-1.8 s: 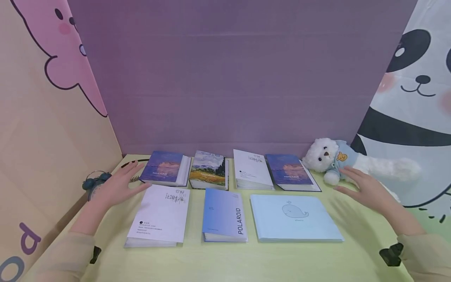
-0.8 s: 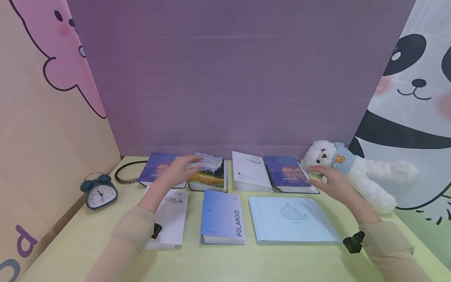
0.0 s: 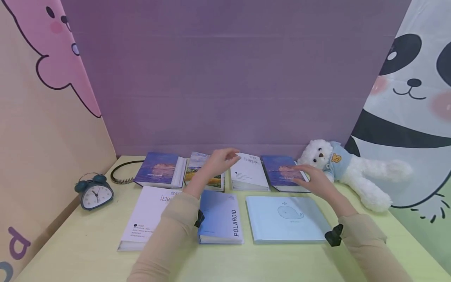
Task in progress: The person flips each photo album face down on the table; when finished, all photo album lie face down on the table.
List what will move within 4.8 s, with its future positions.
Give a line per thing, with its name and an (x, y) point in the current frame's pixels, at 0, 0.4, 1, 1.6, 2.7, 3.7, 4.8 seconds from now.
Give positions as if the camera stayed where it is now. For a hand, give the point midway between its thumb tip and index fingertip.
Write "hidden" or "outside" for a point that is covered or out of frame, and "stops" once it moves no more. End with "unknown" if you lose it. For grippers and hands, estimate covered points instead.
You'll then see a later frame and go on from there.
purple sunset-cover photo album: (283, 173) (283, 173) (283, 173) (284, 171) (282, 171) (283, 168) (279, 159)
left hand: (249, 155) (266, 159) (278, 168) (278, 176) (278, 177) (281, 173) (281, 161)
right hand: (298, 173) (294, 172) (289, 174) (289, 182) (285, 182) (286, 169) (290, 156)

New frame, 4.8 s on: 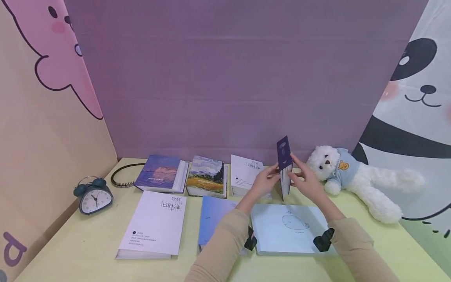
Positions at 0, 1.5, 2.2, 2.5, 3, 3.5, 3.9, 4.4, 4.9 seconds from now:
purple sunset-cover photo album: (285, 166) (294, 175) (290, 178) (290, 179) stops
left hand: (286, 167) (292, 190) (288, 192) (289, 193) (291, 194) (290, 193) (287, 189) (277, 176) (256, 171)
right hand: (295, 162) (317, 171) (318, 180) (316, 183) (314, 187) (313, 187) (313, 184) (299, 174) (275, 175)

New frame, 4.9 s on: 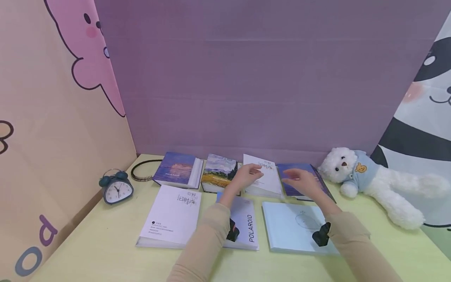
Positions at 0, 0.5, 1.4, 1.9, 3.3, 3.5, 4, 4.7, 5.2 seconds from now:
small white photo album: (262, 176) (262, 176) (261, 176) (260, 176) (257, 170) (256, 168) (254, 165) (256, 166) (264, 167)
left hand: (270, 170) (256, 171) (255, 180) (255, 181) (255, 169) (256, 170) (255, 165) (259, 163) (265, 170)
right hand: (289, 175) (278, 182) (278, 185) (277, 184) (267, 175) (267, 173) (266, 170) (268, 162) (278, 164)

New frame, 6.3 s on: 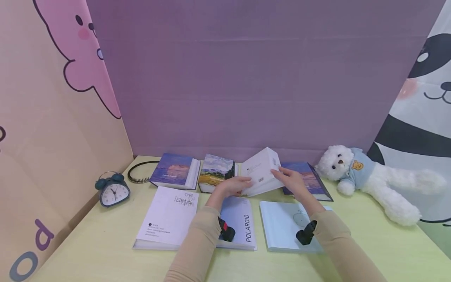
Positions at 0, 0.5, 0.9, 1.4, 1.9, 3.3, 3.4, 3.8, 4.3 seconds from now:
left hand: (260, 179) (258, 184) (254, 184) (253, 185) (254, 184) (228, 165) (225, 165) (214, 168) (210, 173)
right hand: (282, 167) (282, 171) (279, 173) (280, 177) (280, 177) (250, 165) (246, 165) (236, 170) (232, 177)

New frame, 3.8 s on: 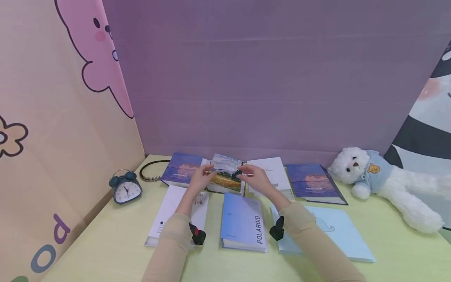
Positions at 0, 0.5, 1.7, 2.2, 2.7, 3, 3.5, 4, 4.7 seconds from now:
landscape painting photo album: (227, 174) (226, 174) (227, 171) (227, 170) (224, 167) stops
right hand: (246, 171) (242, 178) (243, 182) (238, 179) (233, 171) (232, 168) (232, 164) (234, 158) (238, 159)

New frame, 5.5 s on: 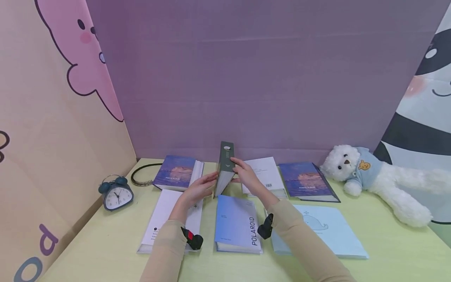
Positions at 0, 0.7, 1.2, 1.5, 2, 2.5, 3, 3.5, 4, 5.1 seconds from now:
left hand: (226, 175) (225, 177) (222, 177) (221, 177) (223, 178) (224, 177) (212, 172) (179, 167) (163, 171) (167, 179)
right hand: (241, 162) (241, 166) (240, 173) (239, 176) (241, 177) (241, 177) (238, 172) (211, 164) (190, 164) (190, 180)

